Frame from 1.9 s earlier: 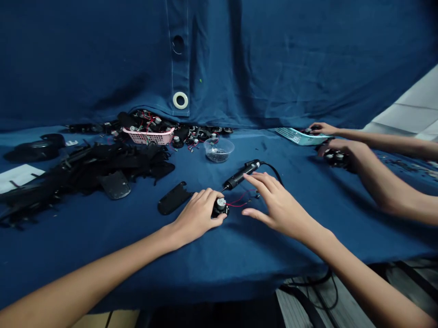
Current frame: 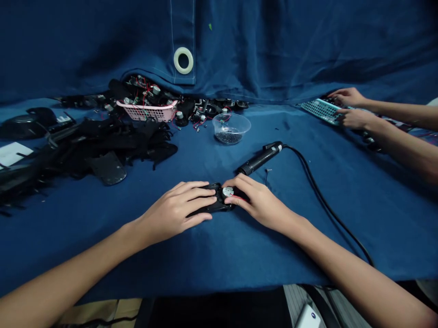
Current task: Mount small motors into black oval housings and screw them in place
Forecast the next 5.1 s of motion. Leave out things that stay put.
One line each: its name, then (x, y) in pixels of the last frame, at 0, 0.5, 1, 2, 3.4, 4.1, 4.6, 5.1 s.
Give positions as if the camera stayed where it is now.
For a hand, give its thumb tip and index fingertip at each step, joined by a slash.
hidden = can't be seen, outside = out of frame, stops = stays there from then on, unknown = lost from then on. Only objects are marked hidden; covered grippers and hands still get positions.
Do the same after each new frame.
left hand: (208, 215)/(218, 201) (210, 214)/(220, 200) (211, 215)/(219, 201) (207, 213)/(220, 200) (198, 207)/(224, 206) (196, 207)/(222, 205) (199, 209)/(220, 207) (201, 209)/(221, 206)
right hand: (228, 200)/(223, 190) (227, 199)/(223, 190) (228, 201)/(224, 190) (227, 202)/(222, 191) (228, 211)/(217, 185) (227, 200)/(224, 191) (228, 203)/(224, 193) (225, 214)/(216, 185)

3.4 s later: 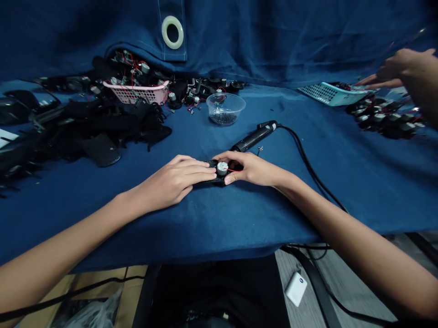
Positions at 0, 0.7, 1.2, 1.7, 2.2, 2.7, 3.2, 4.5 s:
left hand: (194, 180)/(219, 178) (193, 181)/(218, 178) (195, 182)/(216, 180) (197, 183)/(216, 179) (192, 183)/(212, 182) stops
right hand: (223, 183)/(213, 161) (222, 172)/(219, 165) (223, 175)/(219, 167) (220, 185)/(211, 161) stops

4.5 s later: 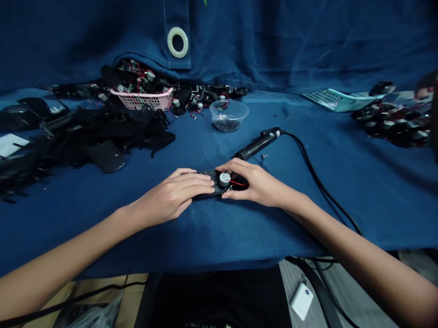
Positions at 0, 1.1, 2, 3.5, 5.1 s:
black oval housing: (205, 185) (202, 190) (202, 190) (207, 189) (209, 197)
black corded electric screwdriver: (258, 145) hidden (269, 139) (261, 134) (262, 141)
left hand: (194, 194)/(217, 192) (228, 114)/(230, 115) (233, 115)/(234, 114) (192, 192)/(214, 190) (218, 177)/(223, 173)

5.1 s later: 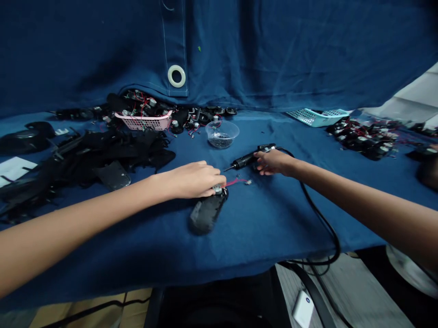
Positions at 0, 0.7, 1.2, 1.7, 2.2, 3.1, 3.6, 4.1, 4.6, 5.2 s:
small motor with red wires: (218, 190) (205, 193) stops
black oval housing: (209, 210) (219, 196) stops
black corded electric screwdriver: (252, 158) (254, 157) (254, 157) (254, 157) (254, 157) (254, 157) (252, 157) (258, 144) (270, 143) (274, 143)
left hand: (216, 192)/(220, 188) (213, 207)/(215, 184) (211, 208)/(208, 189) (211, 208)/(210, 188) (209, 198)/(207, 192) (208, 209)/(209, 188) (207, 208)/(206, 190) (222, 129)/(223, 130) (223, 136)/(224, 139) (227, 129)/(221, 133)
right hand: (255, 154)/(257, 159) (221, 207)/(215, 182) (219, 207)/(215, 185) (226, 211)/(214, 193) (226, 210)/(212, 195) (226, 207)/(212, 194) (246, 151)/(251, 156) (253, 139)/(256, 143) (275, 133)/(275, 141) (278, 133)/(276, 143)

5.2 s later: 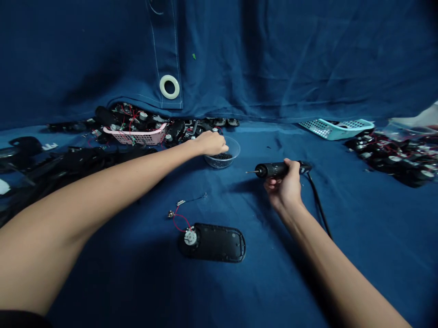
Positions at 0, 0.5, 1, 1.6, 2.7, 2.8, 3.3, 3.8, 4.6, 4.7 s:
black corded electric screwdriver: (281, 169) (283, 170) (276, 180) (267, 184) (232, 202) (232, 202) (228, 208) (234, 203) (238, 200) (238, 200)
tiny dark screw: hidden hidden hidden hidden (176, 240) (176, 239) (159, 240) (170, 229) (165, 221) (166, 221)
left hand: (225, 147)/(219, 151) (191, 177)/(189, 192) (158, 226)/(178, 218) (167, 229)/(175, 226) (169, 247)/(167, 246) (169, 246)/(167, 245) (151, 240)/(145, 247) (169, 235)/(158, 232) (159, 227)/(156, 226) (159, 227)/(156, 225)
right hand: (287, 158)/(284, 171) (290, 159)/(282, 170) (285, 167)/(278, 180) (274, 170)/(270, 185) (234, 187)/(229, 203) (235, 188)/(228, 203) (231, 194)/(217, 208) (235, 192)/(224, 204) (241, 188)/(226, 200) (241, 188)/(226, 200)

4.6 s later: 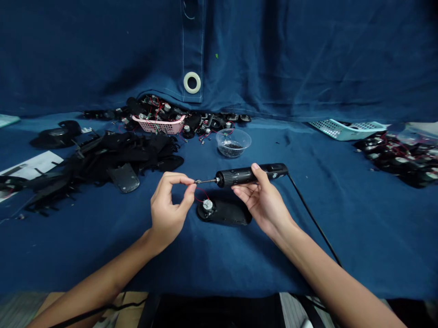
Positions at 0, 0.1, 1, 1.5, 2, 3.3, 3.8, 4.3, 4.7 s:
black corded electric screwdriver: (250, 175) (250, 175) (281, 170) (320, 131) (282, 135) (274, 167) stops
tiny dark screw: (196, 182) (197, 182) (211, 191) (242, 187) hidden hidden hidden hidden hidden
left hand: (192, 186)/(190, 184) (191, 186)/(191, 184) (207, 197)/(208, 192) (209, 226)/(218, 197) (217, 225)/(219, 199) (218, 210)/(214, 214) (220, 179)/(221, 180) (236, 134)/(236, 133) (206, 155)/(205, 153)
right hand: (254, 164)/(241, 175) (254, 164)/(241, 175) (282, 159)/(272, 164) (304, 125)/(300, 137) (262, 136)/(265, 145) (273, 157)/(272, 159) (275, 156)/(274, 159) (276, 155)/(275, 158) (272, 157)/(270, 159)

